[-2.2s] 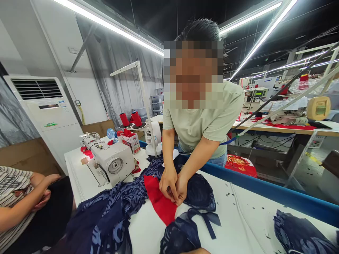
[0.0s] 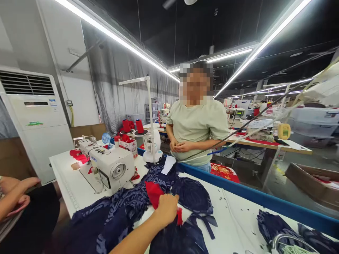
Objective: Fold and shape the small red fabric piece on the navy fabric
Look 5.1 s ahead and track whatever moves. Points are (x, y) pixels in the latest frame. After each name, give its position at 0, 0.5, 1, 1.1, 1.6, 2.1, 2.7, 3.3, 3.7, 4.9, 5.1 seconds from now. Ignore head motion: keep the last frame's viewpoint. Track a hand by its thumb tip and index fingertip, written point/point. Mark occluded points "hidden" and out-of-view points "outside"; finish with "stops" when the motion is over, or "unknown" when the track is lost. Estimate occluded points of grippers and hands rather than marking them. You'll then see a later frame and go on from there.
small red fabric piece: (158, 198) (163, 197) (179, 214) (180, 215) (180, 220) (180, 221) (180, 223) (180, 222) (179, 222) (182, 227) (181, 227)
left hand: (176, 210)/(176, 203) (171, 203)/(170, 201) (171, 206)/(171, 203) (171, 202)/(169, 207) (174, 205)/(172, 212) (172, 206)/(171, 212) (174, 208)/(171, 214) (173, 205)/(171, 213) (174, 206)/(173, 215) (175, 212)/(175, 218) (176, 212)/(174, 219)

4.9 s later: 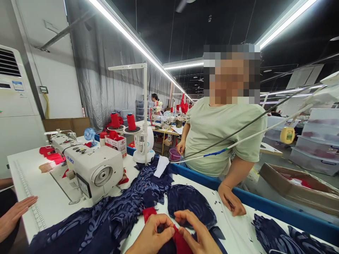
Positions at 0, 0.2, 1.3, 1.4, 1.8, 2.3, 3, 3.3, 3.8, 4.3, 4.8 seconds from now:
small red fabric piece: (177, 237) (177, 237) (177, 236) (177, 236) (177, 236) (175, 237) (142, 212) (139, 208) (140, 210) (138, 214) (141, 215)
left hand: (175, 228)/(174, 235) (176, 228)/(173, 236) (174, 228)/(173, 232) (174, 228)/(172, 231) (173, 227)/(171, 230) (176, 232)/(175, 221) (138, 201)/(141, 205) (134, 198)/(138, 205) (134, 201)/(137, 208) stops
right hand: (179, 228)/(174, 222) (175, 229)/(172, 230) (175, 221)/(178, 232) (175, 222)/(177, 232) (174, 226)/(175, 233) (172, 215)/(176, 227) (134, 203)/(142, 208) (133, 207)/(139, 207) (133, 204)/(140, 205) (132, 205)/(138, 207) (135, 207)/(140, 208)

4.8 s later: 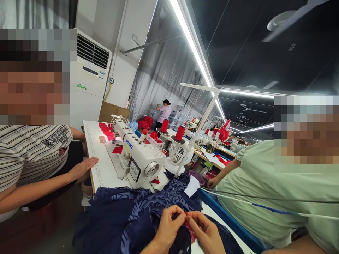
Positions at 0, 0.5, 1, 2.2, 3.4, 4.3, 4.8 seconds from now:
small red fabric piece: (189, 226) (194, 230) (198, 232) (204, 235) (207, 240) (213, 245) outside
left hand: (186, 212)/(185, 219) (189, 216)/(186, 223) (191, 218)/(188, 225) (194, 227)/(191, 231) (198, 229)/(195, 234) (197, 230)/(195, 237) (206, 238)/(199, 241)
right hand: (187, 216)/(184, 218) (196, 215)/(192, 210) (197, 221)/(192, 211) (199, 226)/(192, 225) (197, 233)/(192, 228) (200, 232)/(195, 236) (204, 234)/(199, 239)

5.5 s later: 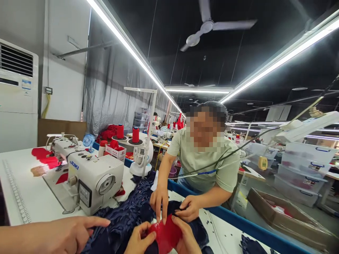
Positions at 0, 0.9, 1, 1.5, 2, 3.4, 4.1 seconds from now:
small red fabric piece: (166, 234) (157, 199) stops
left hand: (141, 226)/(141, 227) (142, 222)/(143, 211) (144, 224)/(144, 211) (145, 238)/(143, 213) (127, 231)/(130, 225) (73, 180)/(76, 180) (69, 181)/(72, 184)
right hand: (171, 215)/(170, 218) (166, 182)/(165, 183) (164, 182)/(164, 184) (163, 232)/(164, 225) (153, 201)/(154, 206) (151, 194)/(153, 196) (152, 202)/(153, 203)

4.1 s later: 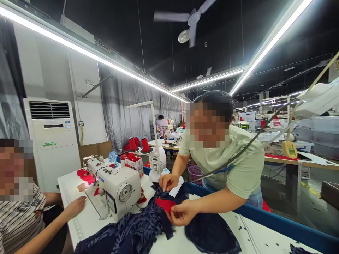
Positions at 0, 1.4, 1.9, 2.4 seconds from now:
right hand: (165, 207)/(167, 208) (167, 232)/(167, 226) (169, 231)/(172, 229) (172, 222)/(174, 222)

